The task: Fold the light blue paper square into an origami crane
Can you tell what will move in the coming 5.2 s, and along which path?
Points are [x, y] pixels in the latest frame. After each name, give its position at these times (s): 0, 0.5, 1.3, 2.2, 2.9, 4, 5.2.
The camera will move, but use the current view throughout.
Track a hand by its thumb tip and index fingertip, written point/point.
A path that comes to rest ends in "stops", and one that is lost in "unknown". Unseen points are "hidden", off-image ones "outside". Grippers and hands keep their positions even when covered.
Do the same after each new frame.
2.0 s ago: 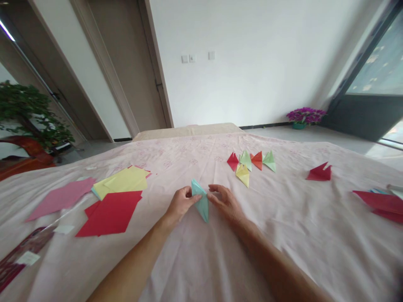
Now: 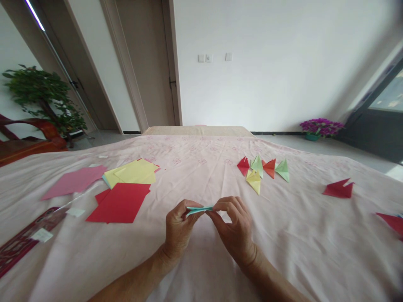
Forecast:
light blue origami paper: [200, 211] [200, 209] [210, 202] [210, 203] [208, 203] [205, 205] [205, 207]
left hand: [204, 209]/[202, 209] [202, 208]/[201, 205] [203, 209]/[205, 208] [204, 210]/[206, 208] [203, 209]/[205, 208] [201, 209]/[197, 213] [201, 208]/[194, 200]
right hand: [210, 208]/[215, 212] [211, 211]/[213, 216] [212, 203]/[214, 209] [210, 205]/[210, 209] [210, 206]/[210, 209] [204, 213]/[205, 215] [207, 211]/[208, 216]

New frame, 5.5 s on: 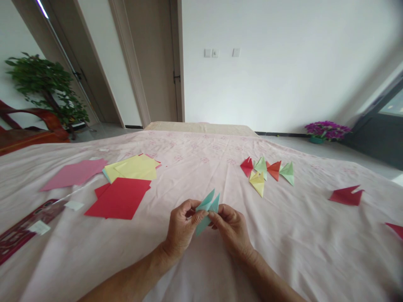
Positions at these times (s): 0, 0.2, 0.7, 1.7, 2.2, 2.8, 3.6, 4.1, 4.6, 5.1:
light blue origami paper: [208, 210] [207, 210] [208, 211] [209, 220] [211, 221] [211, 223] [209, 216] [209, 218] [210, 221] [203, 209]
left hand: [206, 211]/[204, 208] [206, 210]/[204, 216] [205, 208]/[202, 213] [210, 218]/[205, 217] [210, 214]/[205, 218] [211, 214]/[210, 215] [209, 214]/[210, 207] [210, 215]/[213, 211] [209, 211]/[208, 216] [199, 202]/[196, 207]
right hand: [209, 211]/[210, 219] [209, 212]/[210, 220] [219, 208]/[220, 194] [220, 211]/[219, 215] [220, 210]/[222, 212] [219, 210]/[222, 197] [221, 207]/[225, 192] [221, 205]/[223, 192] [231, 196]/[230, 188] [204, 216]/[212, 215]

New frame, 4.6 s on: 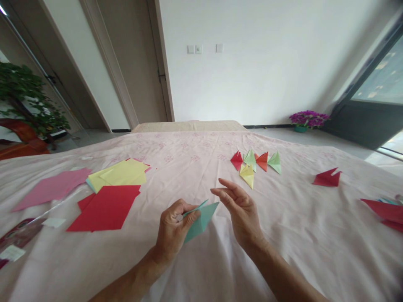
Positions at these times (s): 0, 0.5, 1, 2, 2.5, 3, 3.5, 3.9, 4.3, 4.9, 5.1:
light blue origami paper: [200, 220] [192, 209] [191, 208] [193, 212] [196, 218] [198, 223] [201, 228] [198, 227] [201, 227] [191, 214] [192, 217]
left hand: [198, 210]/[198, 215] [188, 202]/[186, 207] [192, 208]/[188, 205] [197, 209]/[194, 211] [201, 212]/[199, 216] [204, 214]/[200, 226] [208, 220]/[202, 230] [206, 216]/[200, 226] [205, 217]/[202, 227] [193, 203]/[195, 210] [192, 202]/[194, 213]
right hand: [219, 193]/[219, 184] [193, 216]/[201, 213] [194, 223]/[195, 218] [199, 214]/[200, 213] [202, 209]/[201, 204] [202, 210]/[203, 214] [208, 205]/[211, 216] [199, 211]/[200, 209] [203, 208]/[205, 213] [195, 209]/[197, 213] [197, 208]/[200, 216]

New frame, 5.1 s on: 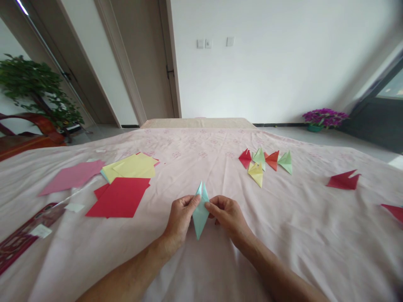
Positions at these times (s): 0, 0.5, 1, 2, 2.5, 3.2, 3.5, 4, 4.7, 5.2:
light blue origami paper: [201, 211] [201, 214] [200, 214] [202, 218] [202, 221] [201, 217] stops
left hand: [202, 196]/[203, 207] [201, 193]/[201, 201] [198, 190]/[196, 203] [198, 199]/[204, 194] [200, 208]/[208, 198] [195, 221]/[203, 210] [194, 220]/[201, 210] [195, 222]/[200, 210] [196, 217]/[201, 211] [197, 212]/[196, 211]
right hand: [206, 202]/[208, 210] [206, 205]/[208, 212] [206, 205]/[208, 212] [208, 208]/[207, 204] [205, 212]/[206, 216] [211, 217]/[207, 217] [210, 216]/[206, 215] [209, 216]/[203, 213] [208, 209]/[205, 212] [208, 209]/[208, 211]

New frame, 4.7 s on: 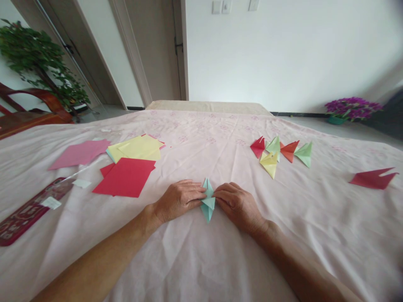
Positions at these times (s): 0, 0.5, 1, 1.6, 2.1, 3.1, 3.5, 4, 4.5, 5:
light blue origami paper: [208, 201] [208, 202] [208, 202] [208, 201] [208, 205] [208, 204] [212, 205] [209, 184] [205, 191] [203, 196]
left hand: [203, 203]/[208, 198] [204, 199]/[203, 197] [206, 193]/[201, 193] [206, 191]/[203, 186] [207, 191]/[215, 185] [208, 193]/[218, 190] [202, 198]/[201, 189] [206, 192]/[198, 191] [201, 186]/[206, 187] [201, 194]/[200, 197]
right hand: [216, 197]/[212, 199] [216, 197]/[216, 199] [214, 193]/[219, 198] [213, 195]/[214, 192] [214, 196]/[213, 198] [221, 212]/[214, 206] [231, 209]/[220, 201] [213, 197]/[215, 193] [216, 186]/[210, 185] [213, 195]/[209, 195]

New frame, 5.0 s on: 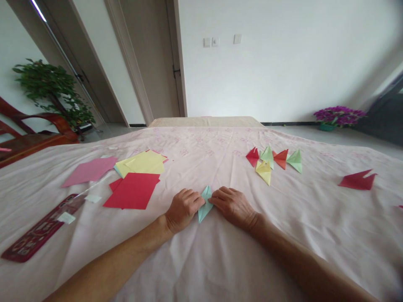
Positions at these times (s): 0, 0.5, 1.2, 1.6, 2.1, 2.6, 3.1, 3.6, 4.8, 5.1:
light blue origami paper: [205, 204] [205, 205] [206, 196] [206, 196] [206, 194] [207, 194] [208, 195] [208, 196] [206, 193] [205, 195]
left hand: [203, 202]/[202, 206] [201, 207]/[204, 206] [202, 197]/[198, 199] [204, 196]/[198, 198] [207, 196]/[199, 195] [206, 194]/[203, 189] [206, 199]/[208, 194] [207, 199]/[210, 189] [210, 226]/[212, 204] [208, 233]/[213, 210]
right hand: [214, 203]/[210, 203] [211, 210]/[208, 207] [211, 201]/[213, 204] [210, 198]/[214, 203] [211, 198]/[215, 200] [212, 200]/[210, 196] [211, 198]/[210, 200] [214, 197]/[209, 196] stops

